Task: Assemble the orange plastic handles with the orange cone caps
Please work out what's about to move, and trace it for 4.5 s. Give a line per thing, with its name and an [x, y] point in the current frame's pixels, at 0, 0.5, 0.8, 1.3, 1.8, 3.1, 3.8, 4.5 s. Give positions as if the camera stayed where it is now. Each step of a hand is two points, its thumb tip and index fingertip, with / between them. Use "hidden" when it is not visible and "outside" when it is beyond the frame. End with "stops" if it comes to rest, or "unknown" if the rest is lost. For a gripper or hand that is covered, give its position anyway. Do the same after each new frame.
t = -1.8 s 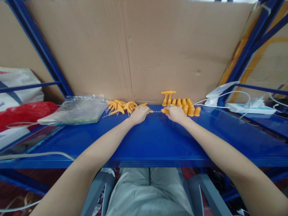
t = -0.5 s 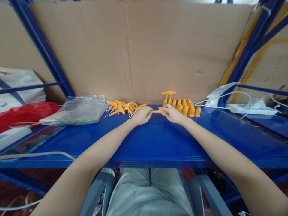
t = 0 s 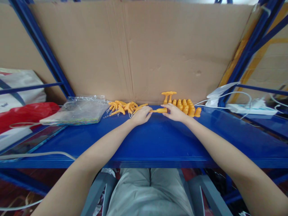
right hand: [162, 113]/[158, 106] [163, 110]/[162, 108] [162, 107]/[163, 109] [163, 111]/[163, 109] [164, 104]/[164, 112] [165, 102]/[163, 113] [164, 103]/[164, 111] [165, 107]/[165, 115]

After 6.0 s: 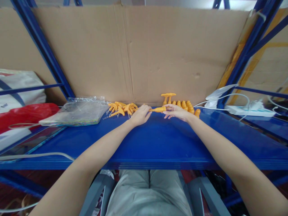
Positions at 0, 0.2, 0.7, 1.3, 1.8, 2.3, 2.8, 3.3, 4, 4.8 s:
orange corkscrew T-handle: [151, 110] [150, 110] [150, 110] [151, 110] [151, 110] [151, 111] [151, 111] [151, 111] [151, 112] [156, 116]
orange cone cap: [160, 109] [160, 110] [159, 110] [159, 110] [159, 110] [160, 111] [160, 111] [160, 111] [160, 112] [161, 117]
left hand: [151, 112]/[152, 112] [152, 112]/[152, 112] [152, 112]/[151, 111] [152, 111]/[151, 112] [153, 112]/[151, 112] [152, 112]/[151, 112] [152, 112]/[152, 112] [152, 112]/[152, 112] [152, 113]/[152, 113] [155, 117]/[156, 117]
right hand: [162, 113]/[161, 107] [162, 112]/[162, 108] [161, 112]/[161, 109] [160, 111]/[160, 111] [160, 106]/[162, 115] [160, 108]/[163, 113] [161, 102]/[163, 115] [160, 107]/[161, 112] [160, 105]/[161, 115] [156, 118]/[156, 117]

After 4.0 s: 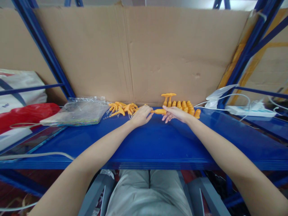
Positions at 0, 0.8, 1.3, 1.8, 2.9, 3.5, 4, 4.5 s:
orange corkscrew T-handle: [152, 112] [156, 116] [163, 103] [168, 96] [164, 96] [167, 96] stops
orange cone cap: [160, 112] [162, 117] [171, 108] [166, 108] hidden hidden hidden hidden
left hand: [152, 113]/[152, 113] [156, 117]/[157, 117] [150, 114]/[153, 109] [151, 117]/[152, 117] stops
right hand: [161, 105]/[162, 115] [156, 118]/[156, 118] [166, 109]/[167, 110] [165, 102]/[168, 105] [159, 100]/[160, 101] [160, 101]/[163, 101] stops

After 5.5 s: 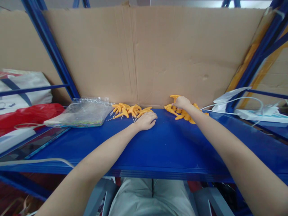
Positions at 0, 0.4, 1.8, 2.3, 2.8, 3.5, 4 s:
left hand: [154, 120]/[156, 121] [154, 120]/[156, 120] [151, 119]/[154, 116] [149, 117]/[151, 113] [142, 113]/[144, 114] [148, 104]/[146, 104] [146, 101]/[141, 103]
right hand: [171, 104]/[173, 104] [175, 104]/[175, 99] [178, 103]/[180, 102] unknown

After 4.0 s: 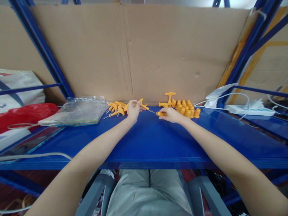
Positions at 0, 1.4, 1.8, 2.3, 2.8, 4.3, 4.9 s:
orange corkscrew T-handle: [142, 104] [148, 109] stops
left hand: [141, 99]/[136, 101] [150, 110]/[151, 109] [149, 110]/[149, 109] stops
right hand: [159, 117]/[159, 115] [162, 113]/[159, 106] [162, 108]/[161, 109] [161, 108]/[162, 108] [164, 100]/[162, 114] [163, 109]/[162, 107] [162, 110]/[161, 109]

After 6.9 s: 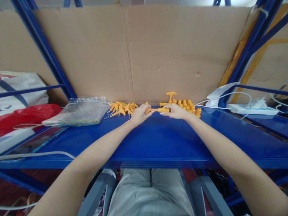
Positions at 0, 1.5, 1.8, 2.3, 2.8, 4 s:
orange corkscrew T-handle: [148, 110] [146, 108] [146, 108] [149, 111] [162, 97] [164, 107]
orange cone cap: [164, 110] [159, 108] [159, 108] [162, 107] [172, 100] [173, 105]
orange corkscrew T-handle: hidden hidden hidden hidden [144, 107] [147, 111]
left hand: [153, 111]/[150, 109] [150, 109]/[148, 108] [150, 109]/[148, 108] [150, 110]/[148, 101] [149, 114]/[151, 110] [150, 101]/[149, 103]
right hand: [159, 114]/[162, 114] [161, 107]/[162, 109] [161, 106]/[163, 110] [163, 104]/[164, 106] [168, 102]/[172, 99] [174, 105]/[174, 104]

